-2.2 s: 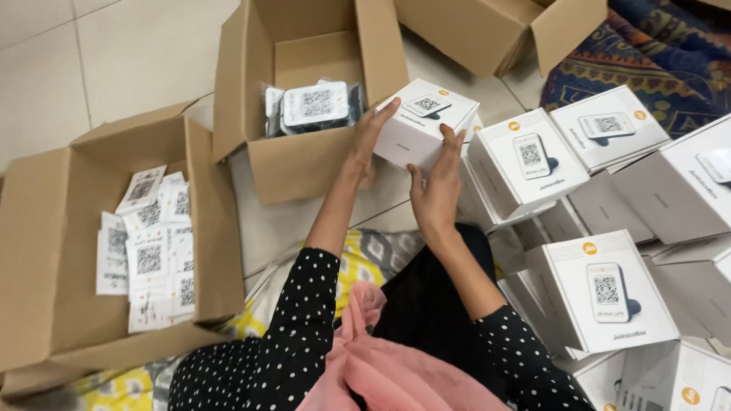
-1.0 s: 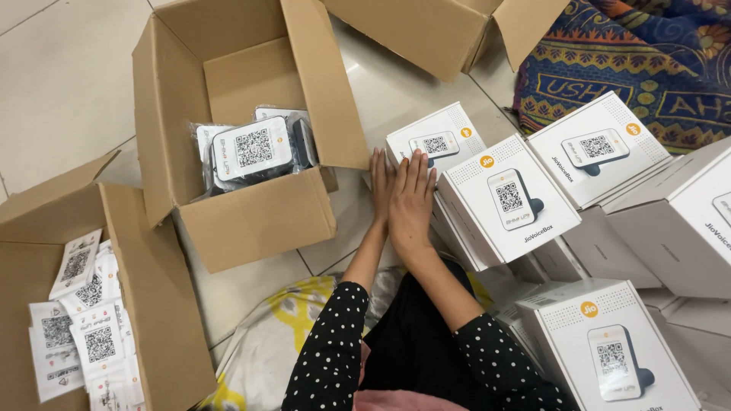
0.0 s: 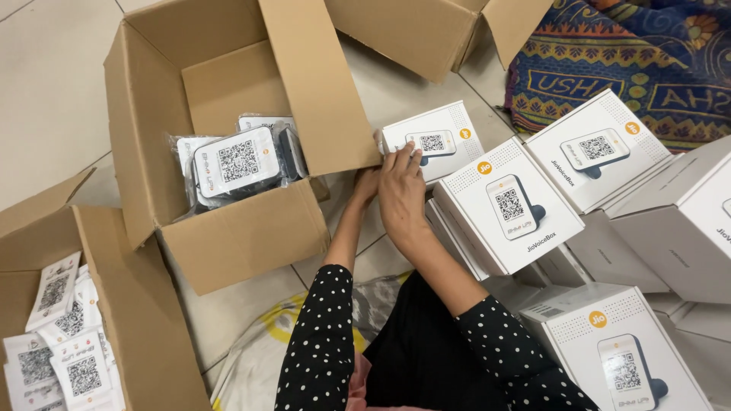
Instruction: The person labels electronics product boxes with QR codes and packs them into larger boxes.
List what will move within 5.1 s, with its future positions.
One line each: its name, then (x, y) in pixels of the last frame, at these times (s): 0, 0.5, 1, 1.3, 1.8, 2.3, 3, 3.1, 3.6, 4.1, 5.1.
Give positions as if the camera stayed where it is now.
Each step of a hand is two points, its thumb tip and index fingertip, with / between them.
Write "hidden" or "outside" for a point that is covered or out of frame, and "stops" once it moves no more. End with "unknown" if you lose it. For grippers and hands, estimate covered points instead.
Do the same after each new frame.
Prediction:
white JioVoiceBox product box: (428, 143) (437, 143) (440, 133) (440, 133) (440, 133) (440, 133) (440, 133) (440, 133) (440, 133) hidden hidden
white JioVoiceBox product box: hidden hidden hidden hidden outside outside outside outside (241, 342) (262, 336) (262, 336)
left hand: (393, 163)/(394, 156) (400, 185)/(388, 163) (337, 273)/(339, 261) (171, 362)/(180, 347) outside outside outside outside (234, 364)/(209, 357) outside outside
right hand: (397, 178)/(404, 154) (407, 178)/(412, 161) (300, 274)/(298, 239) (192, 351)/(188, 322) outside outside outside outside/(174, 385) (253, 337)/(265, 302) outside outside

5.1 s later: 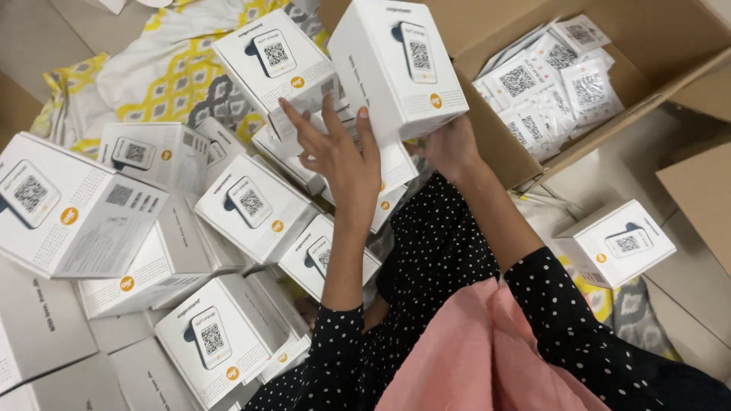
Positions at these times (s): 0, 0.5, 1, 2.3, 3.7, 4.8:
white JioVoiceBox product box: (397, 69) (395, 85) stops
white JioVoiceBox product box: (278, 66) (329, 101) stops
white JioVoiceBox product box: (288, 151) (310, 145) (378, 151) (364, 176) stops
white JioVoiceBox product box: (254, 208) (254, 208) (254, 208) (284, 195) (426, 131) (390, 244)
white JioVoiceBox product box: hidden hidden hidden hidden (492, 113) (450, 181)
white JioVoiceBox product box: (320, 260) (320, 260) (320, 260) (320, 260) (320, 260) (343, 281)
left hand: (359, 116)/(322, 103) (268, 89)/(252, 107) (371, 105)/(349, 120) (254, 206)/(239, 221) (387, 154)/(346, 139) (286, 241)/(290, 248)
right hand: (452, 97)/(413, 99) (411, 129)/(427, 111) (386, 209)/(416, 160) (316, 200)/(314, 199) (466, 116)/(515, 87) (319, 246)/(338, 210)

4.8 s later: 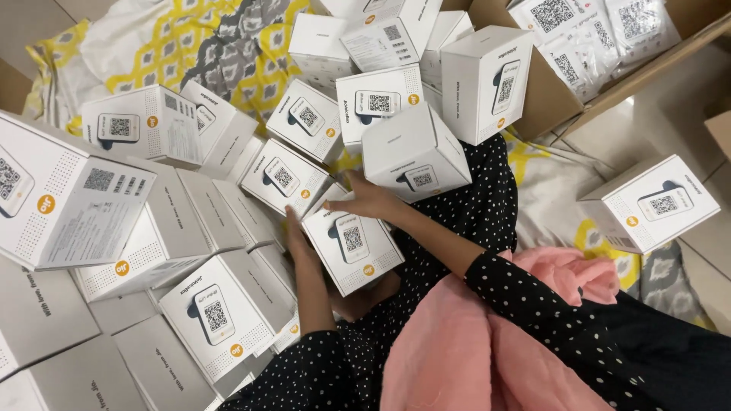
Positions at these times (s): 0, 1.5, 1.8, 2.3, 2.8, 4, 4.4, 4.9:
white JioVoiceBox product box: (651, 205) (651, 205) (651, 205) (651, 205) (651, 205) (633, 205) (684, 212) (654, 199)
white JioVoiceBox product box: (286, 179) (307, 174) (247, 139) (432, 8) outside outside stops
white JioVoiceBox product box: (352, 245) (388, 284) (368, 272) (454, 123) (483, 110) (406, 46) stops
white JioVoiceBox product box: (329, 200) (360, 218) (336, 191) hidden hidden (447, 138) stops
left hand: (292, 206)/(296, 214) (300, 202)/(322, 197) (243, 189)/(260, 173) outside outside (603, 203)/(582, 193) (649, 182)/(625, 184) (611, 185)/(608, 169)
right hand: (327, 208)/(347, 173) (375, 233)/(378, 193) (360, 252)/(361, 165) (553, 47)/(507, 4) (502, 53)/(521, 38) (647, 233)/(660, 239) (687, 222)/outside (622, 219)/(698, 183)

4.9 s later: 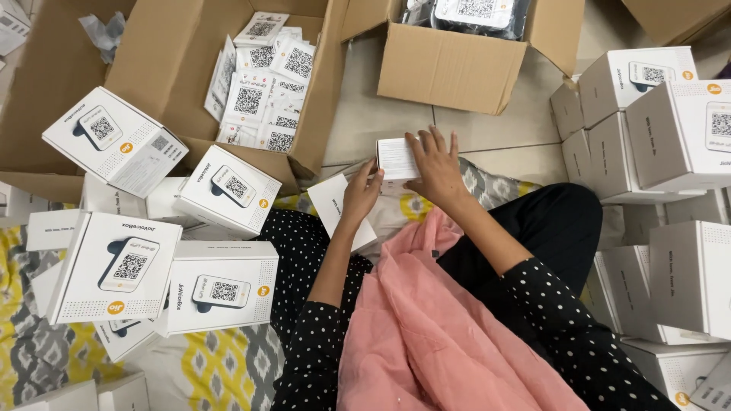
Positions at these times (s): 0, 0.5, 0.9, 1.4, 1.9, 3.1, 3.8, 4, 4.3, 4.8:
white JioVoiceBox product box: (405, 160) (422, 156) (420, 163) (409, 175) (407, 174) (400, 171) (403, 176) (400, 175) (400, 171) (404, 163)
left hand: (382, 170)/(374, 157) (401, 187)/(356, 155) (407, 195)/(386, 140) (399, 200)/(394, 144) (401, 200)/(388, 140) (392, 167)/(372, 142) (375, 187)/(373, 179) (381, 184)/(374, 183) (377, 182)/(370, 178) (397, 157)/(382, 144)
right hand: (407, 187)/(410, 133) (440, 166)/(458, 130) (434, 186)/(485, 125) (418, 201)/(409, 146) (429, 199)/(404, 147) (421, 124)/(429, 118) (414, 199)/(403, 167) (415, 191)/(402, 162) (413, 184)/(402, 158) (406, 180)/(408, 152)

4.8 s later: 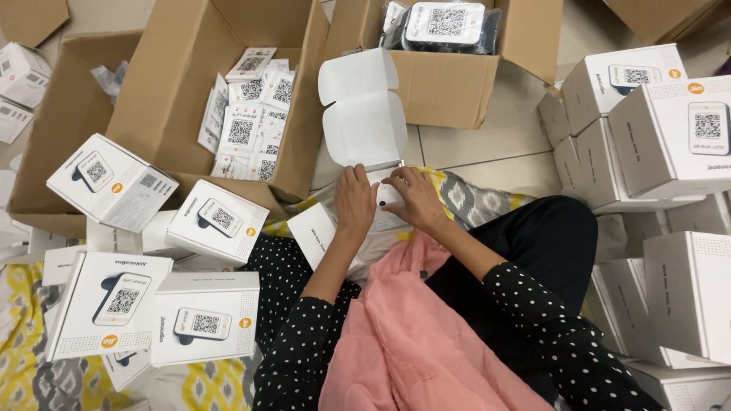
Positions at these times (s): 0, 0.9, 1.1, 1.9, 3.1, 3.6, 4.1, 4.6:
QR-code speaker device in plastic wrap: (445, 24) (439, 29) (453, 4) (412, 229) (386, 212) (384, 200) stops
left hand: (376, 185)/(360, 174) (429, 36)/(428, 46) (432, 17)/(436, 29) (391, 201)/(388, 199) (373, 198)/(374, 196) (383, 207)/(367, 188) (396, 217)/(373, 191) (396, 215)/(376, 186)
right hand: (385, 208)/(384, 181) (460, 9)/(472, 10) outside (389, 162)/(393, 160) (394, 194)/(393, 202) (395, 182)/(404, 189) (399, 206)/(393, 183) (398, 208)/(393, 178)

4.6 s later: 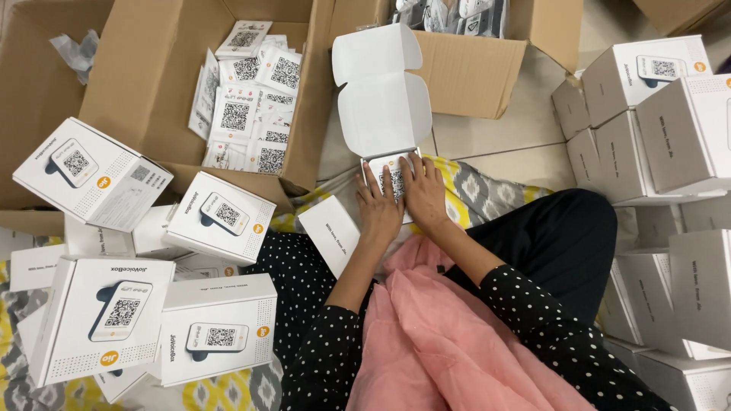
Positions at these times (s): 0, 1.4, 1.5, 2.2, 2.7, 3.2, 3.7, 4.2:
QR code card packet: hidden (278, 130) (276, 127) (332, 88) (402, 147) (398, 147) (392, 152) (400, 154)
left hand: (403, 196)/(383, 166) (277, 158)/(272, 132) (275, 162)/(270, 145) (304, 113)/(305, 109) (370, 157)/(373, 153) (376, 155)/(373, 150) (370, 157)/(372, 154) (377, 158)/(378, 153)
right hand: (407, 189)/(404, 158) (282, 152)/(286, 155) (281, 151)/(284, 153) (346, 119)/(362, 100) (422, 150)/(421, 148) (420, 155)/(426, 145) (420, 158)/(416, 145) (426, 159)/(422, 148)

